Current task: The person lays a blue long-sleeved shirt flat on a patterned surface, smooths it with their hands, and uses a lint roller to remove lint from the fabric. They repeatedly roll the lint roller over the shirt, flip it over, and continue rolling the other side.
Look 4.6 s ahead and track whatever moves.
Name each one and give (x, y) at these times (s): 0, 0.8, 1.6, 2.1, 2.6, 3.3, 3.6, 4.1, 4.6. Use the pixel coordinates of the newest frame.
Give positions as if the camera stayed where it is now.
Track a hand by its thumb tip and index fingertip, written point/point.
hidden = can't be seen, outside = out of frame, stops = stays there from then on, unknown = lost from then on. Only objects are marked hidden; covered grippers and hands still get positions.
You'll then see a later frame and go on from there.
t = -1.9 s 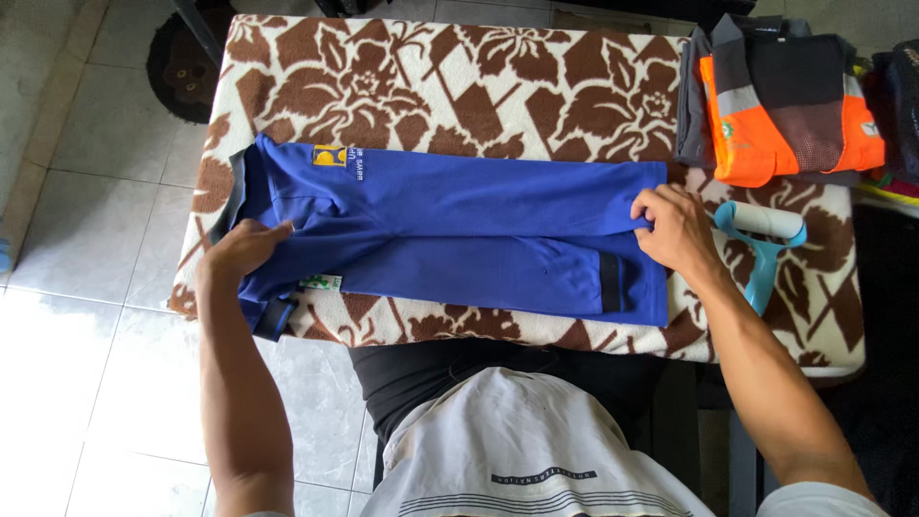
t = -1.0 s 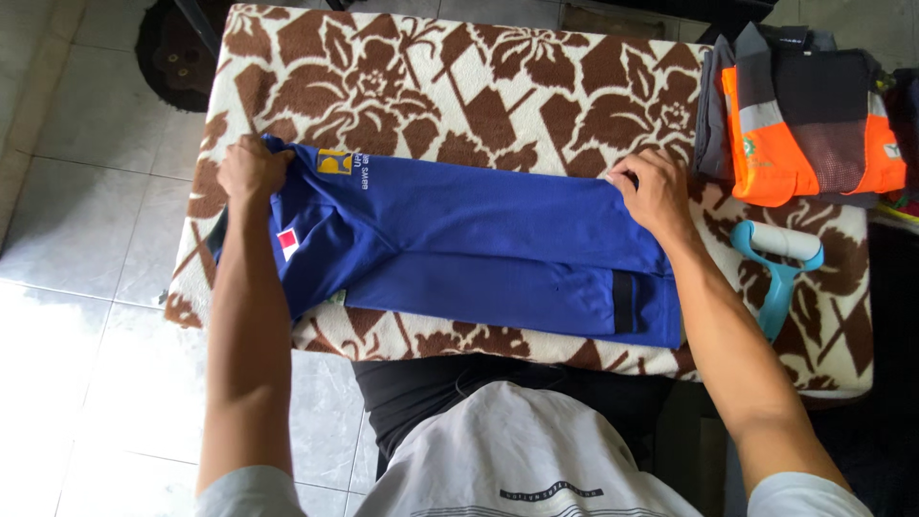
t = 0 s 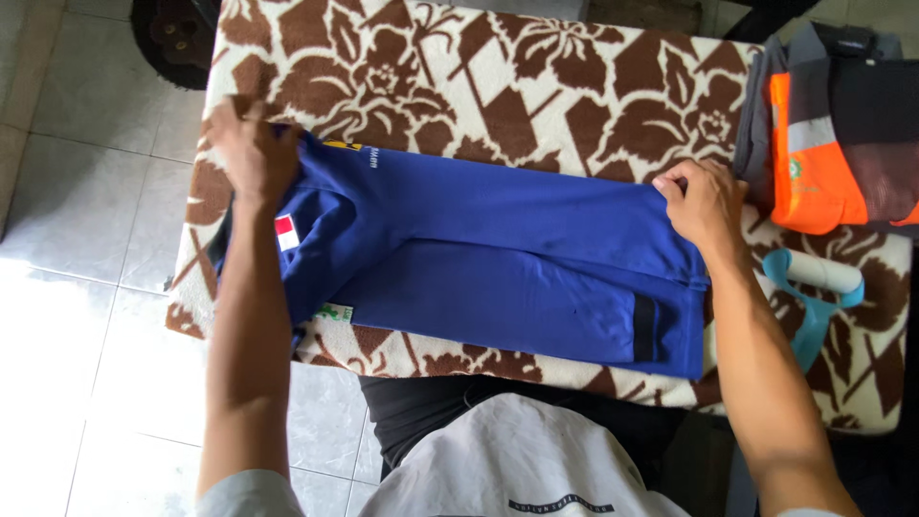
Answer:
left hand: (302, 131)/(279, 127) (381, 131)/(350, 102) (373, 148)/(314, 121) (452, 187)/(425, 136) (411, 195)/(369, 146) (393, 269)/(362, 201) (343, 248)/(354, 237) (367, 193)/(354, 161) (341, 156)/(322, 120)
right hand: (655, 180)/(669, 179) (608, 193)/(614, 183) (584, 221)/(638, 188) (582, 203)/(617, 168) (578, 230)/(607, 181) (486, 250)/(489, 229) (487, 227)/(492, 223) (449, 201)/(448, 186) (403, 203)/(412, 166)

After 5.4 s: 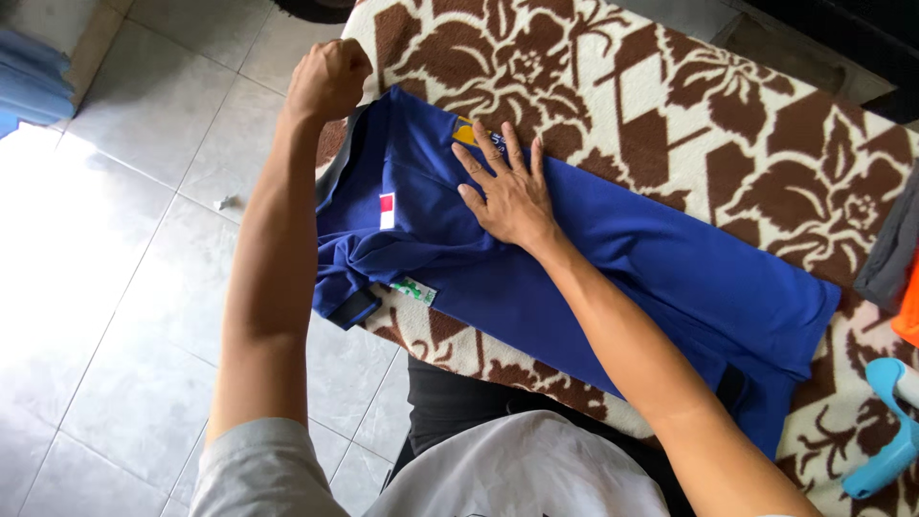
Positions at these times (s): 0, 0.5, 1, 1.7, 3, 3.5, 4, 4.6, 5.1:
blue long-sleeved shirt: (538, 273) (551, 278) (558, 270) (530, 256) (534, 250) (527, 249) (529, 243) (526, 237) (527, 247)
left hand: (357, 66)/(362, 68) (357, 281)/(302, 249) (399, 225)/(381, 228) (469, 161)/(430, 93) (664, 289)/(684, 232) (659, 300)/(679, 228) (654, 302)/(675, 231) (657, 305)/(677, 229) (611, 228)/(621, 166)
right hand: (462, 190)/(457, 146) (460, 188)/(463, 138) (461, 198)/(478, 142) (593, 245)/(648, 210) (788, 270)/(804, 275) (693, 277)/(740, 240) (801, 282)/(820, 282) (725, 265)/(765, 231) (682, 229)/(720, 198)

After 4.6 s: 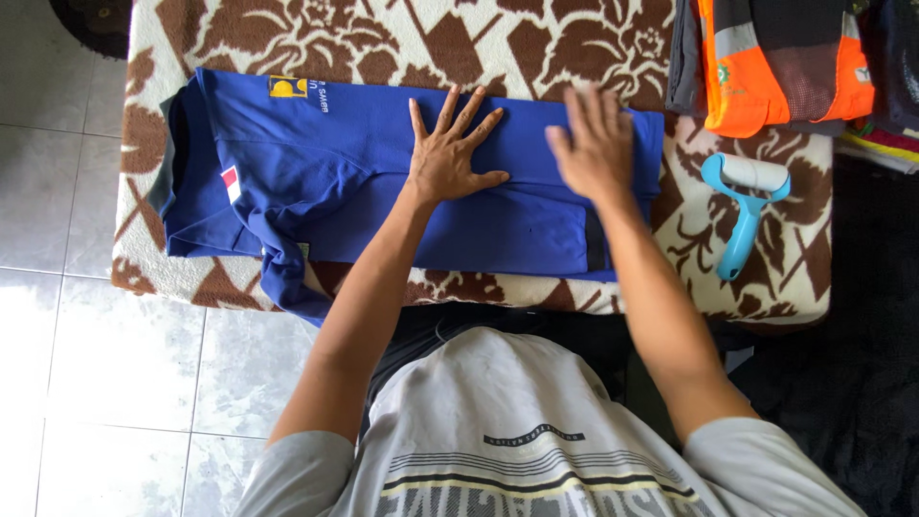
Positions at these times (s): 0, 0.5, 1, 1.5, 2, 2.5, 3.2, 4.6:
blue long-sleeved shirt: (405, 180) (409, 188) (418, 201) (412, 191) (412, 182) stops
light blue lint roller: (747, 195) (747, 195) (747, 195) (747, 195) (747, 195) (738, 190) (483, 123) (285, 97)
left hand: (508, 181)/(498, 110) (450, 133)/(433, 74) (284, 100)/(240, 56) (256, 113)/(200, 74) (320, 206)/(285, 168) (519, 218)/(511, 171) (298, 152)/(228, 107) (294, 176)/(191, 100)
right hand: (552, 128)/(575, 89) (503, 109)/(522, 70) (439, 136)/(456, 88) (577, 131)/(619, 98) (565, 151)/(572, 137) (727, 224)/(748, 228) (527, 124)/(527, 126) (295, 88)/(316, 86)

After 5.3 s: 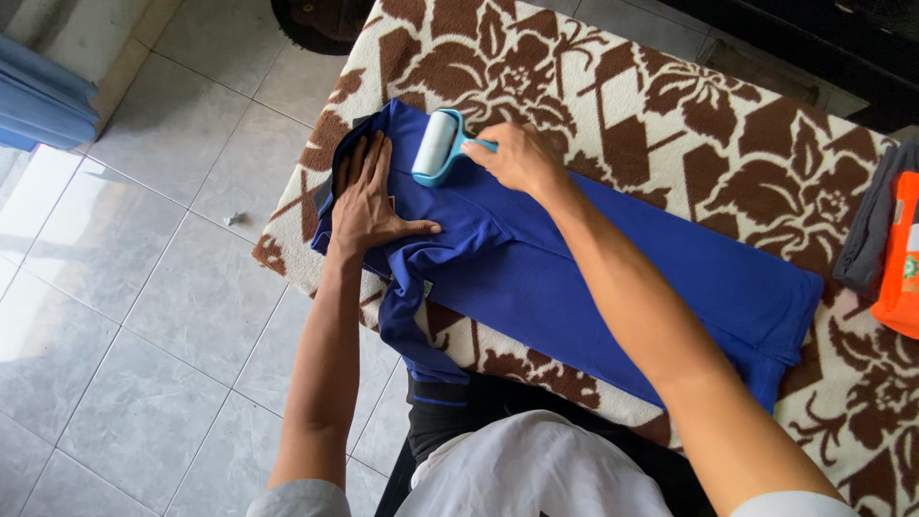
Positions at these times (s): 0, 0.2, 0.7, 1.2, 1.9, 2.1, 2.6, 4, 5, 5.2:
light blue lint roller: (448, 146) (458, 149) (446, 144) (434, 140) (494, 162) (561, 186) (442, 145) (550, 216) (567, 224) (657, 261)
left hand: (438, 236)/(381, 139) (438, 238)/(380, 140) (434, 240)/(378, 141) (423, 239)/(385, 143) (415, 241)/(383, 143) (416, 241)/(383, 141) (415, 240)/(379, 140) (403, 244)/(366, 141) (464, 189)/(439, 141) (464, 197)/(436, 144)
right hand: (464, 148)/(479, 150) (477, 151)/(491, 153) (461, 144)/(479, 145) (453, 138)/(467, 137) (517, 171)/(531, 172) (581, 192)/(591, 188) (457, 150)/(472, 152) (576, 225)/(581, 215) (591, 234)/(596, 228) (689, 275)/(688, 271)

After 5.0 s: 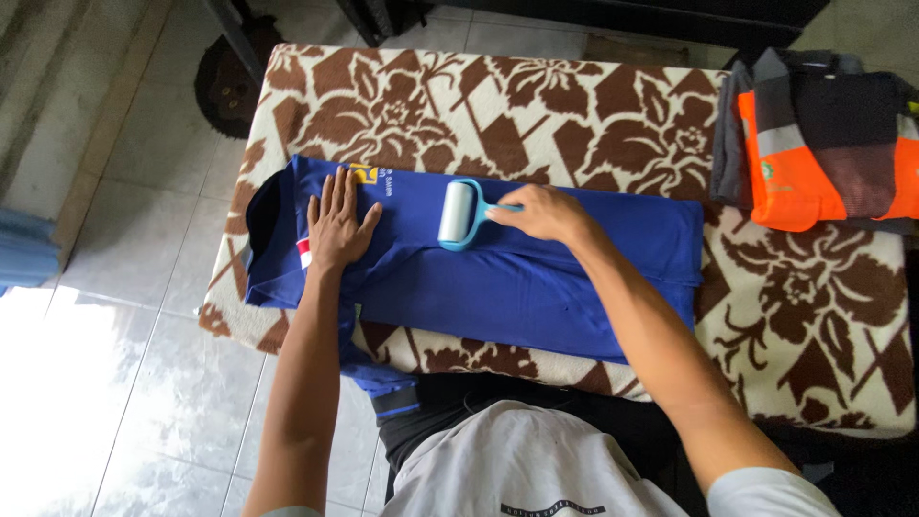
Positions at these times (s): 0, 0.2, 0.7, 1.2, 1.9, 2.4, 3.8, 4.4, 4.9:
light blue lint roller: (470, 214) (556, 226) (500, 219) (498, 221) (490, 210) (556, 210) (554, 190) (662, 203) (711, 202)
left hand: (378, 207)/(346, 172) (380, 214)/(344, 175) (391, 224)/(379, 183) (383, 228)/(379, 187) (394, 222)/(379, 180) (404, 233)/(375, 177) (410, 251)/(376, 172) (409, 249)/(376, 170) (537, 246)/(544, 223)
right hand: (490, 217)/(500, 211) (583, 231)/(589, 229) (521, 223)/(528, 218) (521, 225)/(529, 220) (511, 213)/(522, 207) (582, 213)/(588, 209) (577, 193)/(585, 186) (694, 208)/(707, 213) (757, 190)/(751, 176)

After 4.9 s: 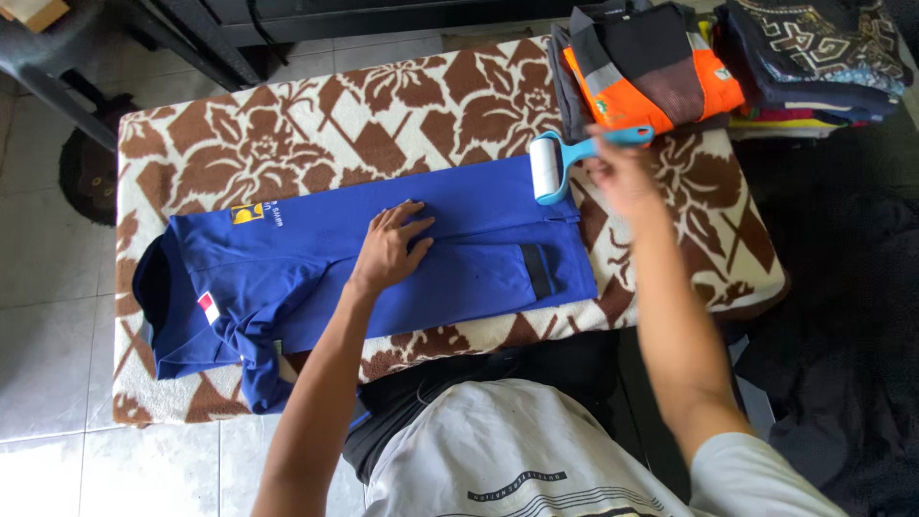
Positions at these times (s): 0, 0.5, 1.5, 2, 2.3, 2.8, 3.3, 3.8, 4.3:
light blue lint roller: (567, 161) (475, 171) (424, 198) (628, 172) (502, 179) (541, 181) (433, 196) (567, 176) (413, 209)
left hand: (430, 242)/(431, 219) (392, 231)/(371, 190) (377, 226)/(363, 190) (380, 222)/(368, 188) (378, 221)/(368, 186) (375, 222)/(365, 187) (376, 222)/(367, 188) (376, 221)/(367, 186) (364, 218)/(356, 186)
right hand: (597, 140)/(591, 130) (464, 164)/(467, 159) (418, 196)/(428, 184) (618, 165)/(629, 159) (494, 174)/(504, 165) (538, 176)/(550, 168) (426, 193)/(430, 187) (561, 170)/(572, 163) (418, 201)/(415, 203)

